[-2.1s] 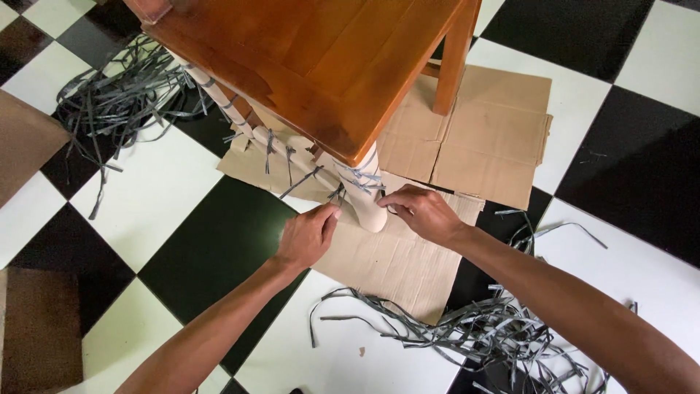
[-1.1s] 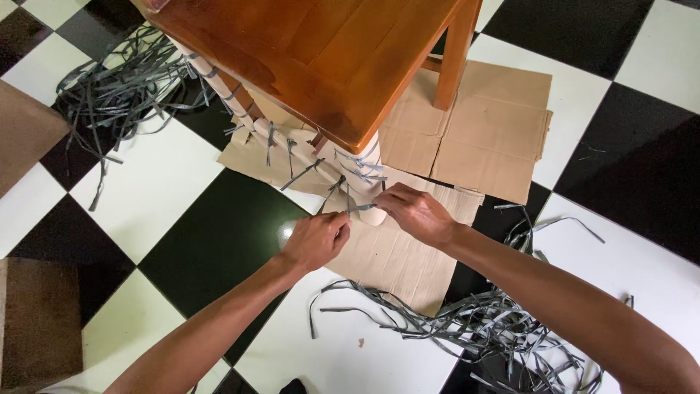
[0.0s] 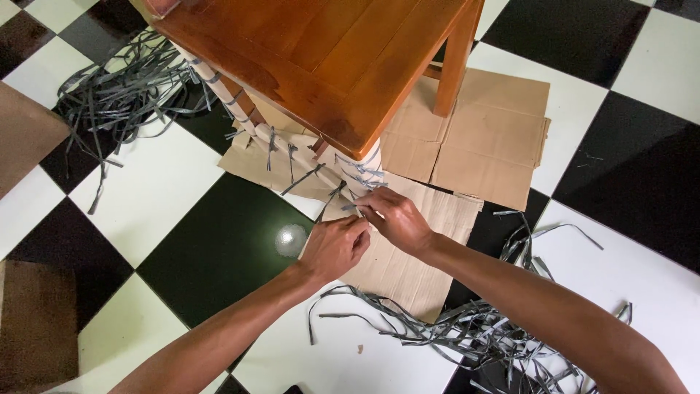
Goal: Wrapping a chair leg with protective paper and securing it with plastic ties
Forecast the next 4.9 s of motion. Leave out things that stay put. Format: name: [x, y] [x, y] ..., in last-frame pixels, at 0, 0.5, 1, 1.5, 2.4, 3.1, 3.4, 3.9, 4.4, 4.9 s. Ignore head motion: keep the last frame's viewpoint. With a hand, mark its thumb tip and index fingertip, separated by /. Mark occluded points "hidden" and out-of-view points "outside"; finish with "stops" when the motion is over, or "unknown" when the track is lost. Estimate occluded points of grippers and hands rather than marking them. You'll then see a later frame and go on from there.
gray plastic tie: [355, 206] [363, 206] [370, 205] [366, 207] [367, 209] [370, 203] [366, 206] [369, 205] [370, 202] [370, 199]
left hand: [365, 231]/[362, 237] [356, 206]/[356, 207] [365, 218]/[357, 213] [360, 215]/[354, 212] [363, 212]/[366, 220] [355, 206]/[355, 208] [345, 201]/[346, 208] [347, 199]/[350, 206] [362, 209]/[361, 205] [368, 205]/[367, 201]
right hand: [361, 207]/[358, 206] [366, 214]/[366, 213] [374, 212]/[378, 216] [372, 214]/[378, 218] [373, 217]/[377, 221] [387, 211]/[391, 214] [379, 217]/[380, 219] [385, 214]/[385, 211] [379, 208]/[382, 206] [376, 208]/[372, 213]

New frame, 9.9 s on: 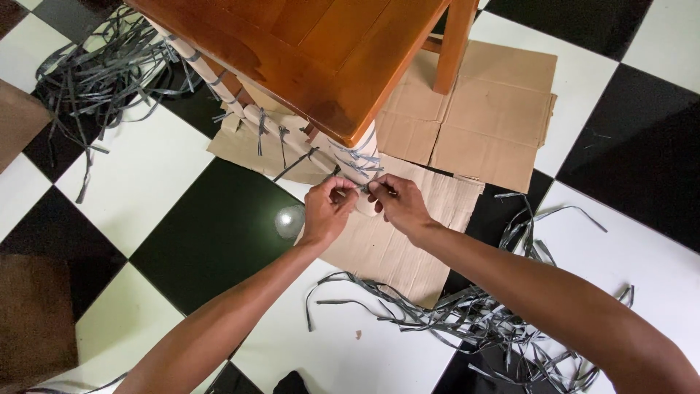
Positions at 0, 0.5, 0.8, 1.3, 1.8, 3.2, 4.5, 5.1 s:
gray plastic tie: [363, 187] [362, 205] stops
gray plastic tie: [528, 204] [528, 204] [528, 204] [524, 238] [525, 215] [373, 196] [343, 219] [351, 215]
left hand: [354, 195]/[355, 191] [352, 210]/[344, 199] [306, 280]/[304, 268] [315, 294]/[314, 289] [315, 280]/[313, 279] [326, 219]/[328, 219] [335, 247]/[339, 244] [363, 242]/[367, 238]
right hand: [373, 185]/[368, 191] [448, 187]/[452, 186] [578, 205]/[574, 204] [506, 244]/[521, 248] [512, 223]/[510, 228] [385, 211]/[378, 210] [371, 215]/[368, 212] [358, 220]/[357, 219]

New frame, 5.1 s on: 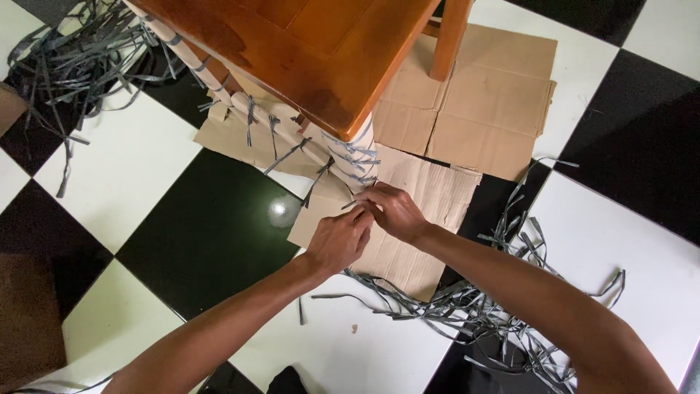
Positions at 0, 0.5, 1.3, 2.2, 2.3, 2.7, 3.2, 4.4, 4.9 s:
gray plastic tie: [354, 199] [357, 199] [361, 201] [363, 196] [364, 195] [368, 193] [361, 185] stops
left hand: [365, 225]/[370, 221] [343, 203]/[353, 193] [361, 204]/[361, 208] [349, 197]/[353, 195] [353, 199]/[359, 200] [343, 204]/[352, 204] [352, 197]/[348, 193] [356, 186]/[354, 185] [355, 187]/[353, 187]
right hand: [360, 204]/[359, 202] [360, 205]/[359, 206] [364, 203]/[371, 209] [379, 207]/[374, 205] [378, 209]/[374, 209] [396, 193]/[390, 192] [368, 192]/[373, 191] [361, 193]/[355, 195] [351, 197]/[344, 202]

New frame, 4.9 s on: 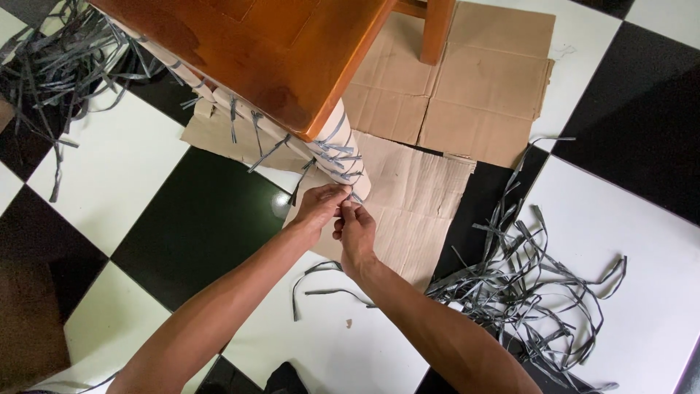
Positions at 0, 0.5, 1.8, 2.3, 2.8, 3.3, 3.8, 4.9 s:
gray plastic tie: [521, 160] [521, 160] [521, 160] [521, 160] [521, 160] [548, 200] [549, 194] [359, 173]
left hand: [351, 191]/[349, 191] [353, 195]/[351, 194] [351, 198]/[349, 197] [343, 196]/[342, 192] [330, 227]/[322, 220] [322, 269]/[320, 265] [326, 255]/[325, 253] [342, 178]/[341, 170]
right hand: [346, 203]/[340, 208] [357, 198]/[353, 202] [359, 188]/[354, 195] [368, 184]/[362, 189] [475, 166]/[475, 159] [523, 216]/[527, 215] [519, 200]/[521, 202] [379, 176]/[383, 174]

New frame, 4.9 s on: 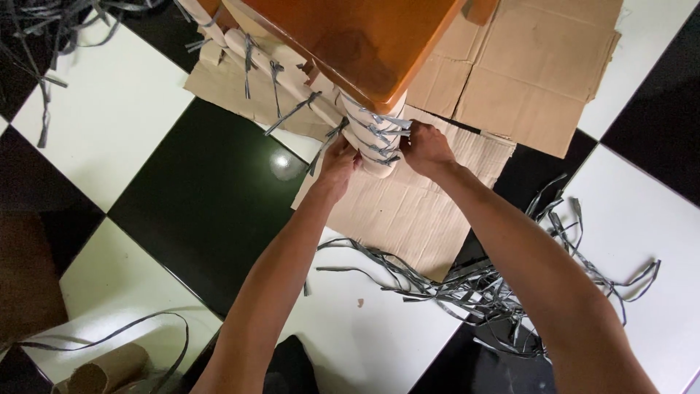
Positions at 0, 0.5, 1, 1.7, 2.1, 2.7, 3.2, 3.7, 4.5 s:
gray plastic tie: [402, 134] [392, 163] [387, 188] [366, 202] [369, 206] [375, 196] [374, 191] [379, 195] [393, 185]
left hand: [360, 139]/[359, 131] [334, 168]/[334, 166] [346, 178]/[346, 178] [341, 195]/[346, 192] [365, 199]/[370, 195] [369, 192]/[368, 194] [362, 184]/[361, 178] [375, 182]/[377, 184] [352, 173]/[352, 174]
right hand: [401, 140]/[406, 138] [413, 159]/[412, 159] [397, 184]/[398, 184] [386, 196]/[382, 192] [377, 189]/[375, 187] [376, 189]/[372, 187] [373, 189]/[375, 188] [379, 188]/[381, 191] [403, 167]/[404, 174]

